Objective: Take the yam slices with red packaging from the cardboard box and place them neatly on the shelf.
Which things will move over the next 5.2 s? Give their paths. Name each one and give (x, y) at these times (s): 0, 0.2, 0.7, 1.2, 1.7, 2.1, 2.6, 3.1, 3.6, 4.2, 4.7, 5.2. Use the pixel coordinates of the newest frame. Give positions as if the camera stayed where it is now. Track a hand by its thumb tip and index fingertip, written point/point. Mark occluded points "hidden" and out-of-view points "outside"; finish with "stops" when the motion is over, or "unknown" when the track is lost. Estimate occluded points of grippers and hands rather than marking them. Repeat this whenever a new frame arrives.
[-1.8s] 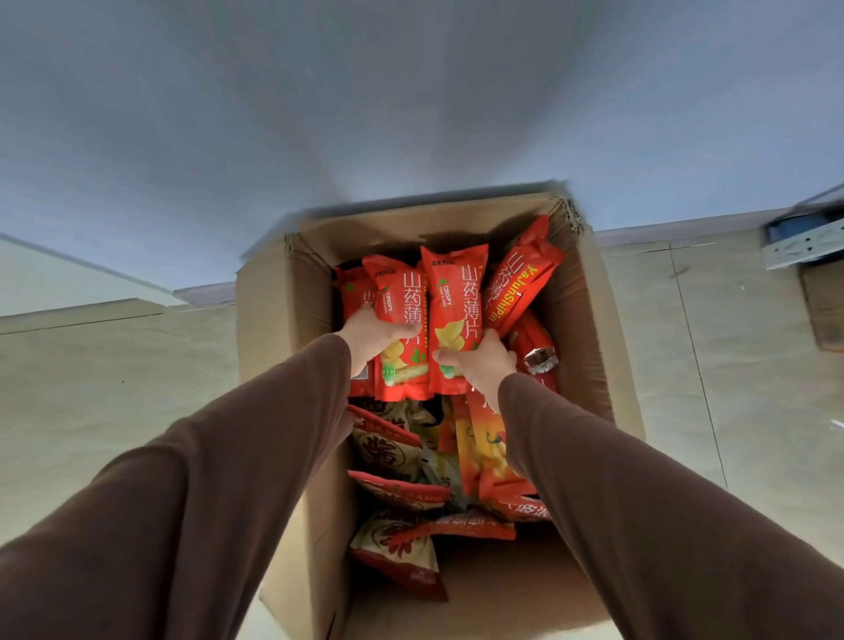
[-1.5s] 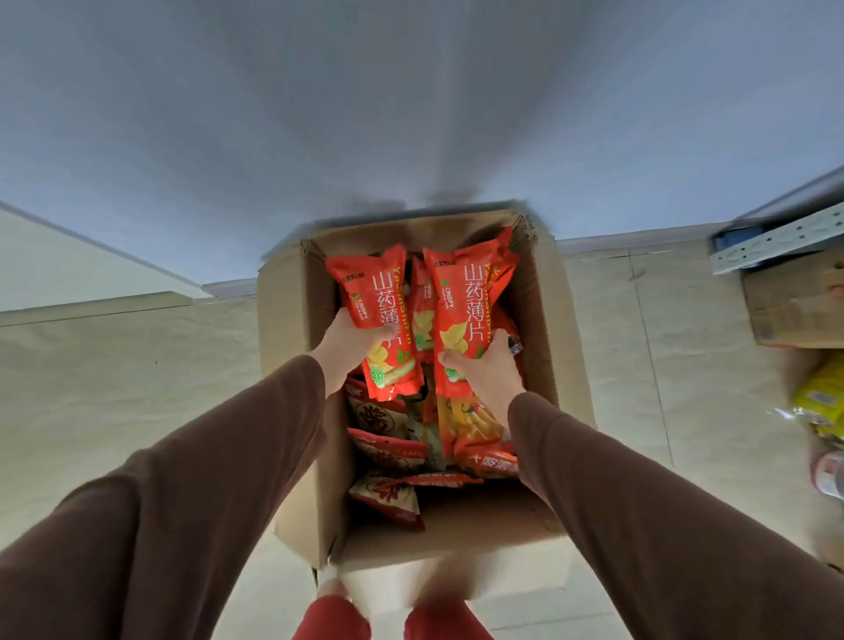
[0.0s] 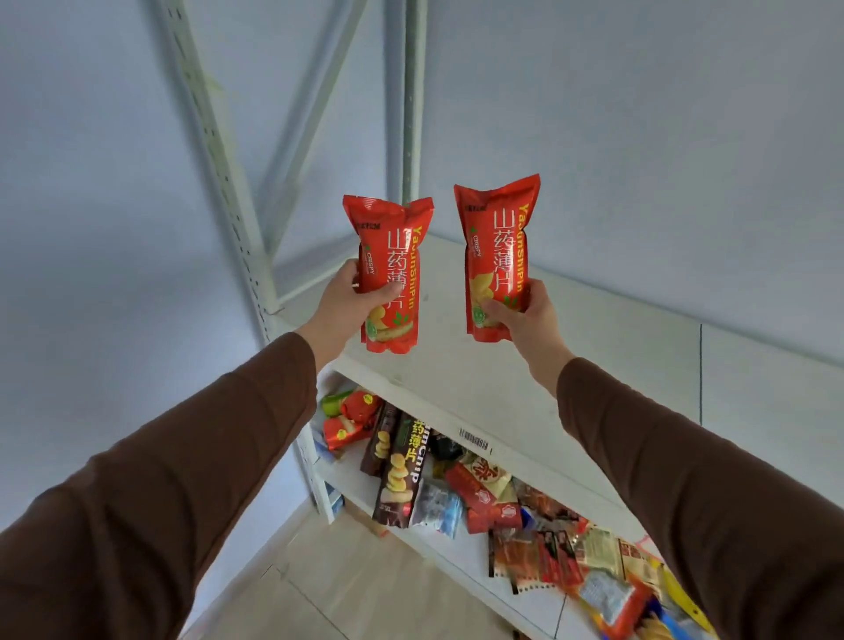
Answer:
red yam slice pack: (388, 273) (406, 240) (423, 203) (431, 192) (434, 182) stops
red yam slice pack: (496, 260) (497, 241) (479, 214) (477, 207) stops
left hand: (404, 282)/(382, 265) (420, 247)/(400, 234) (430, 212)/(420, 201) (435, 205)/(428, 193) (427, 219)/(414, 207) (401, 274)/(394, 258) (269, 427)/(250, 405) outside outside outside outside outside
right hand: (481, 297)/(509, 283) (481, 271)/(506, 261) (464, 235)/(486, 230) (462, 230)/(482, 223) (469, 236)/(492, 230) (442, 280)/(445, 263) (322, 408)/(312, 381) outside outside outside outside outside

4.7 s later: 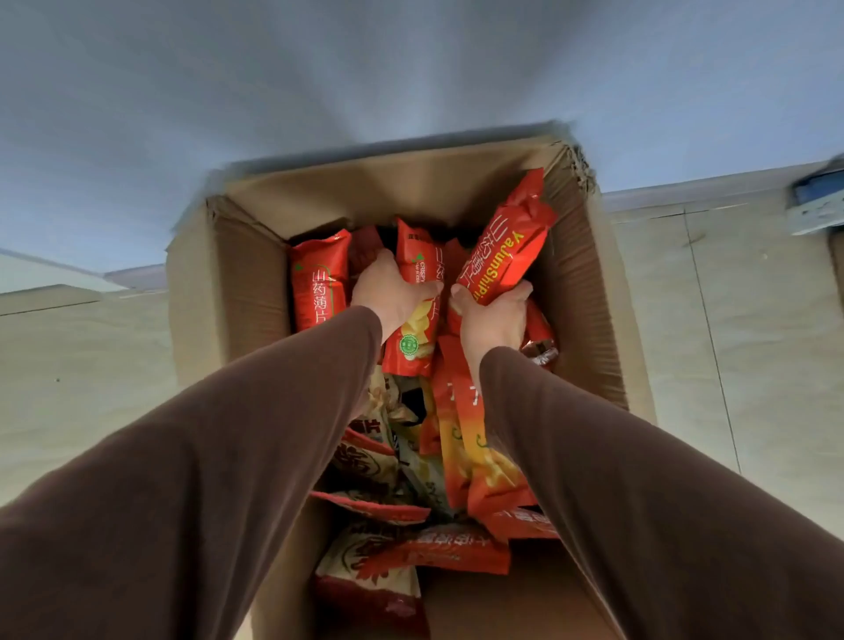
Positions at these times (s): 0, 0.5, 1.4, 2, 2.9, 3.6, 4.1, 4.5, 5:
red yam slice pack: (418, 297) (470, 271) hidden hidden hidden hidden hidden hidden hidden
red yam slice pack: (504, 253) outside hidden hidden hidden hidden hidden hidden hidden
left hand: (444, 281)/(407, 267) (523, 273)/(451, 218) unknown
right hand: (455, 285)/(504, 285) (733, 289)/(807, 245) unknown

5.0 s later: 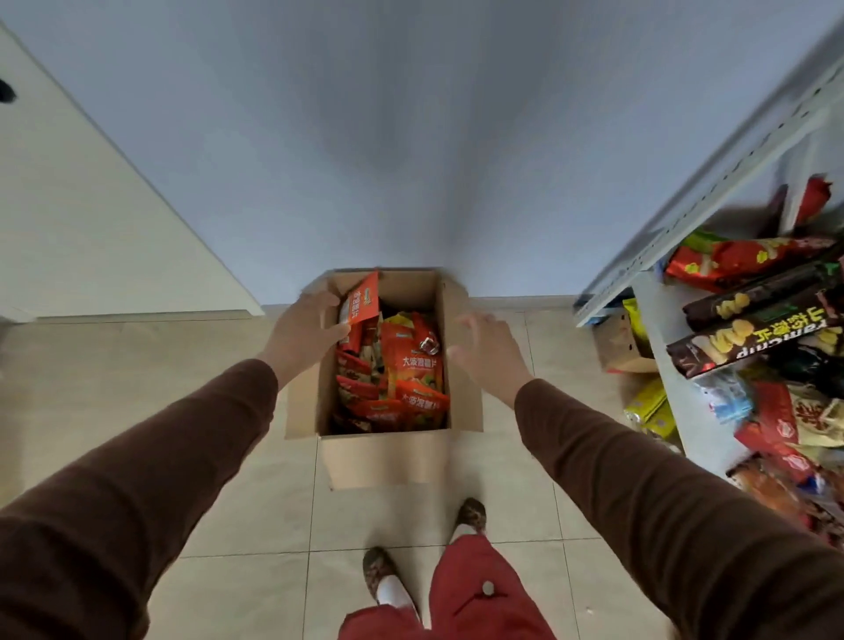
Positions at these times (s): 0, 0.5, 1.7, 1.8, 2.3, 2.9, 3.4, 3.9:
red yam slice pack: hidden hidden (353, 308) (353, 308) (355, 325) (386, 271) (452, 226) (830, 192)
red yam slice pack: (426, 335) (426, 335) (418, 326) (418, 327) (418, 329) (429, 274) (505, 203) outside
orange wavy potato chip bag: (360, 301) (360, 301) (392, 379) (402, 372) stops
left hand: (348, 327)/(339, 304) (354, 318)/(350, 307) (371, 356)/(381, 343) (367, 335)/(367, 321) (362, 342)/(346, 321) (371, 263)/(371, 261) (435, 196)/(450, 223) outside/(832, 192)
right hand: (449, 346)/(460, 321) (414, 327)/(423, 318) (427, 330)/(432, 327) (425, 329)/(433, 329) (409, 341)/(426, 341) (427, 279)/(436, 285) (490, 228)/(507, 226) outside

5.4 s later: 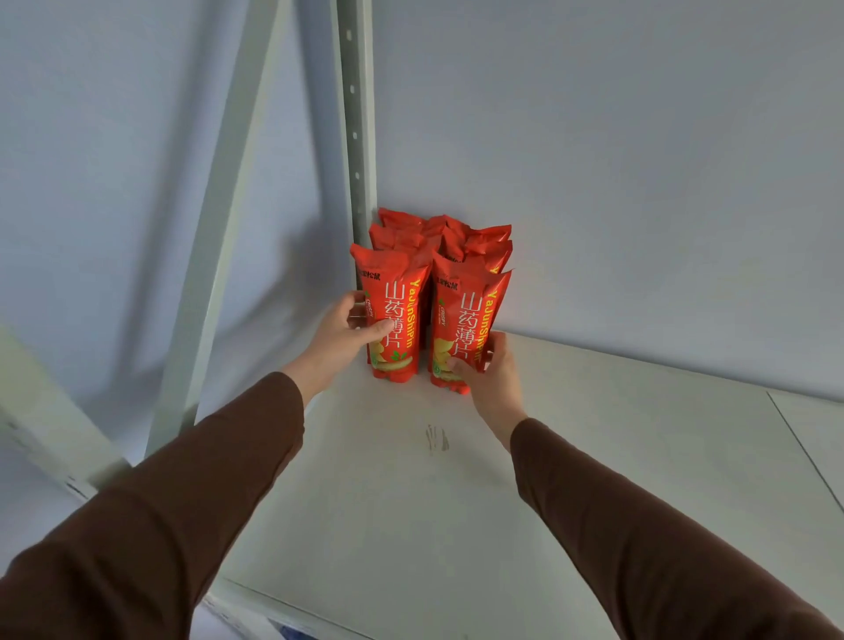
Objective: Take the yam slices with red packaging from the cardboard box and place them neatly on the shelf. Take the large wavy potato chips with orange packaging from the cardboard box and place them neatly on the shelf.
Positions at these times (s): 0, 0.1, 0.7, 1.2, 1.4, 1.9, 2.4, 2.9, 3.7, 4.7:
left hand: (395, 321)/(378, 299) (396, 323)/(379, 299) (371, 399)/(352, 365) outside outside unknown
right hand: (452, 356)/(476, 336) (452, 354)/(477, 333) (453, 418)/(460, 385) outside outside unknown

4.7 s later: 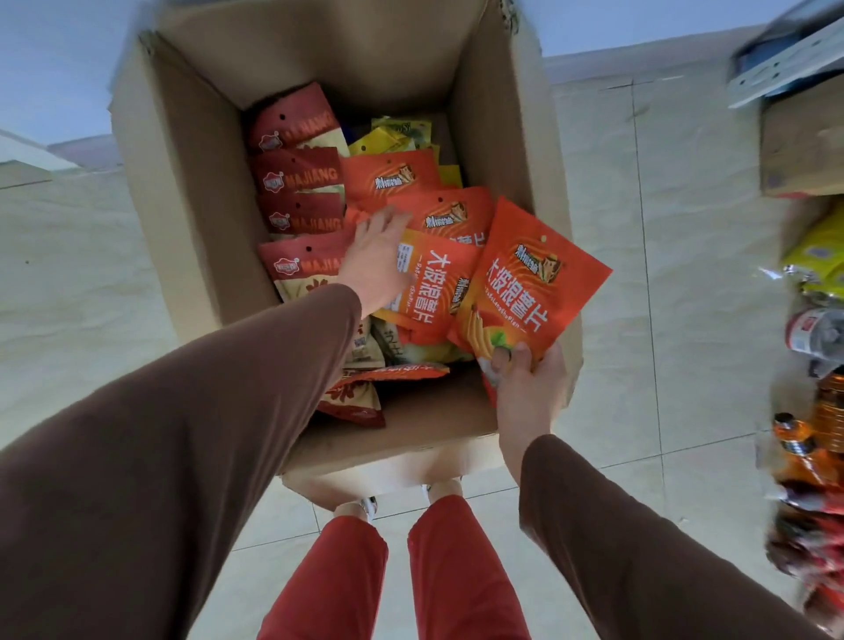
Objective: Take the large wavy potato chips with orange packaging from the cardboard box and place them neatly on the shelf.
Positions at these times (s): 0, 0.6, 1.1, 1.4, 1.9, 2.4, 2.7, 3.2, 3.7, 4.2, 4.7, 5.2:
orange wavy potato chip bag: (525, 293) (519, 295) (485, 293) (441, 297) (544, 278) hidden hidden hidden hidden hidden hidden hidden
orange wavy potato chip bag: (425, 280) (396, 211) (398, 235) (411, 211) (396, 201) hidden hidden hidden hidden hidden hidden hidden
left hand: (409, 279)/(407, 214) (373, 243)/(343, 174) (412, 321)/(389, 244) (396, 297)/(378, 230) (387, 238)/(386, 195) unknown
right hand: (528, 340)/(526, 327) (524, 338)/(515, 332) (504, 322)/(501, 315) (454, 323)/(459, 312) (556, 322)/(549, 333) unknown

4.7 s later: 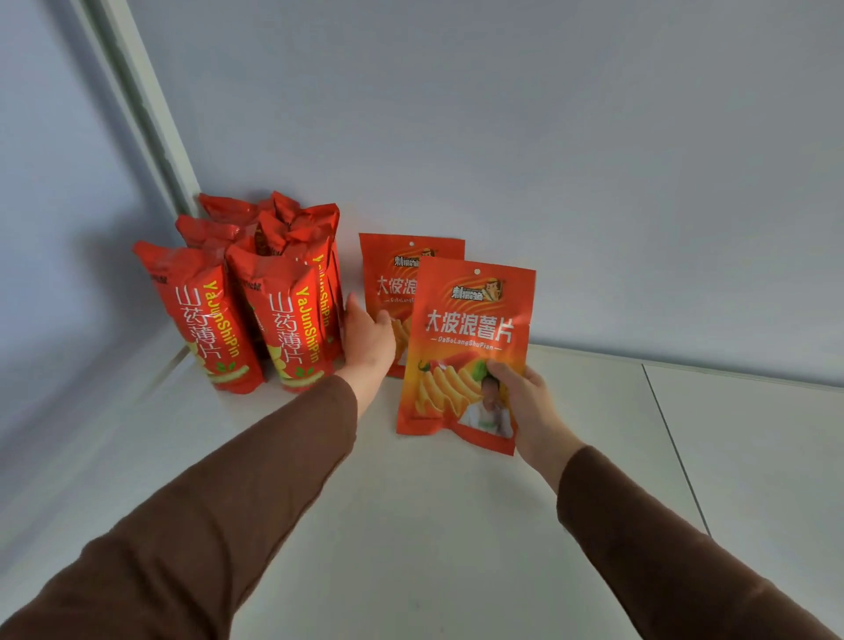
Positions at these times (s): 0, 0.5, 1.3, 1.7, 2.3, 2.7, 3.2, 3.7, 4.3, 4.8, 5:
orange wavy potato chip bag: (467, 351) (416, 333) (411, 335) (390, 333) (390, 333) hidden hidden hidden hidden hidden hidden
orange wavy potato chip bag: (402, 290) (412, 252) (412, 252) (412, 252) hidden hidden hidden hidden hidden hidden hidden
left hand: (380, 311)/(346, 292) (387, 374)/(378, 338) (386, 402)/(374, 353) (370, 494)/(351, 430) unknown
right hand: (489, 365)/(486, 375) (437, 357)/(429, 354) (449, 339)/(476, 332) (434, 451)/(428, 416) outside unknown

